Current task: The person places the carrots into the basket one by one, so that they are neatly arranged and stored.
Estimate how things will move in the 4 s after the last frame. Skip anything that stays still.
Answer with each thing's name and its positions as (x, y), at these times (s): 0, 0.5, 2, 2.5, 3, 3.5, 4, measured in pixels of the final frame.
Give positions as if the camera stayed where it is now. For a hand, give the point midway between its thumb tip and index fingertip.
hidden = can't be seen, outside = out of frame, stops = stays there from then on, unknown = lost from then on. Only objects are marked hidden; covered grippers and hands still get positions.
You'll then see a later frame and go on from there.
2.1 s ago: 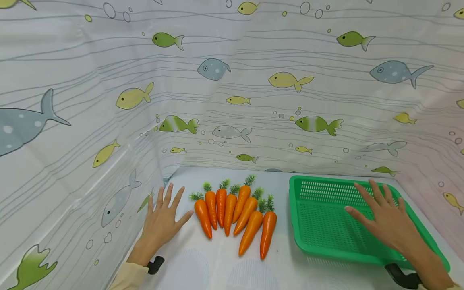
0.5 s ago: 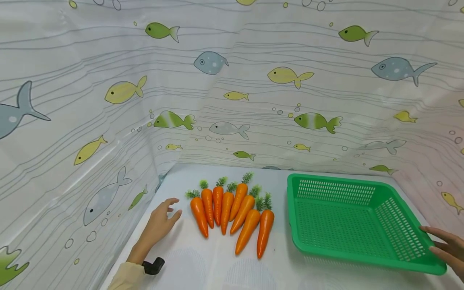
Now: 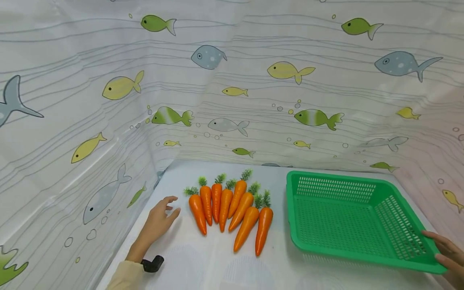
green plastic basket: (356, 218) (356, 219) (352, 217) (341, 217) (337, 217) stops
left hand: (174, 205) (174, 206) (186, 191) (188, 195) (191, 197) (193, 199) (195, 200)
right hand: (425, 242) (423, 237) (415, 232) (402, 231) (396, 229) (397, 231) (399, 232)

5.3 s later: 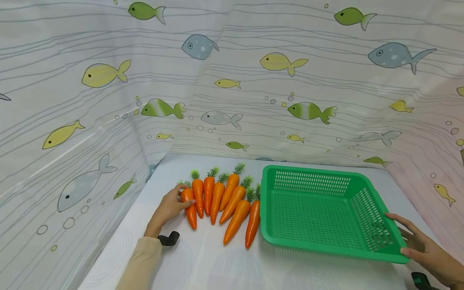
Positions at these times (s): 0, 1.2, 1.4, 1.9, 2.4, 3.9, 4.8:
orange toy carrot: (189, 207) (189, 208) (189, 208) (188, 208) (188, 209) (186, 207) (202, 196)
left hand: (186, 195) (185, 196) (185, 196) (185, 197) (186, 196) (182, 194) (201, 180)

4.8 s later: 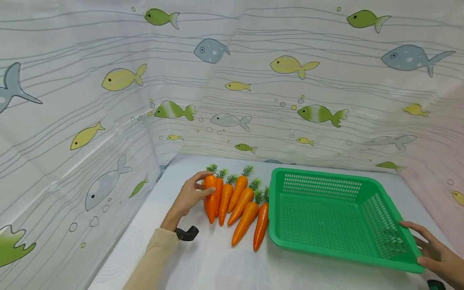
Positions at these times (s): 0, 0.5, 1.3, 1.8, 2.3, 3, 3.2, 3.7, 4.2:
orange toy carrot: (210, 197) (226, 196) (259, 192) (283, 192) (305, 192) (339, 203) (343, 206) (351, 214) (361, 227)
left hand: (210, 182) (225, 180) (259, 177) (283, 176) (307, 176) (342, 190) (347, 192) (354, 202) (356, 210)

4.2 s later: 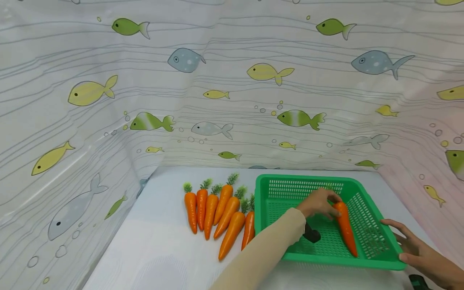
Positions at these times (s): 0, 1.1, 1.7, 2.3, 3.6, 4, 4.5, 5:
orange toy carrot: (191, 210) (191, 210) (191, 210) (191, 210) (191, 210) (186, 215) (182, 214) (179, 211)
left hand: (339, 211) (331, 190) (282, 173) (230, 177) (187, 198) (190, 198) (188, 198) (183, 193)

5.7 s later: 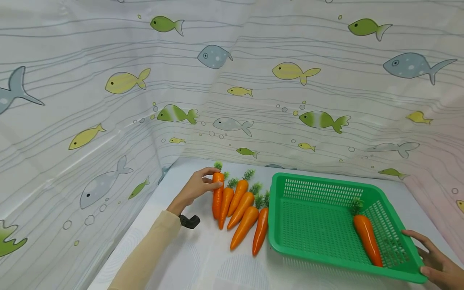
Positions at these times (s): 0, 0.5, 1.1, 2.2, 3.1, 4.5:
orange toy carrot: (218, 193) (233, 190) (257, 189) (303, 194) (333, 206) (350, 235)
left hand: (217, 179) (232, 175) (257, 173) (304, 178) (335, 193) (349, 223)

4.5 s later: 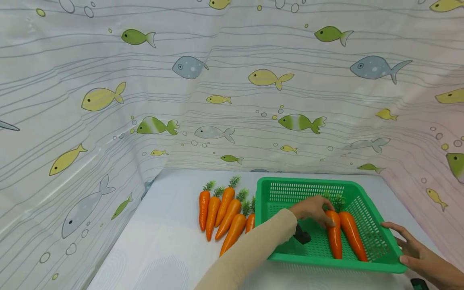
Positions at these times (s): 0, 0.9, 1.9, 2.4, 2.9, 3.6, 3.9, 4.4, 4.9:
left hand: (333, 221) (326, 206) (267, 181) (239, 181) (209, 189) (203, 195) (203, 196) (200, 195) (196, 195)

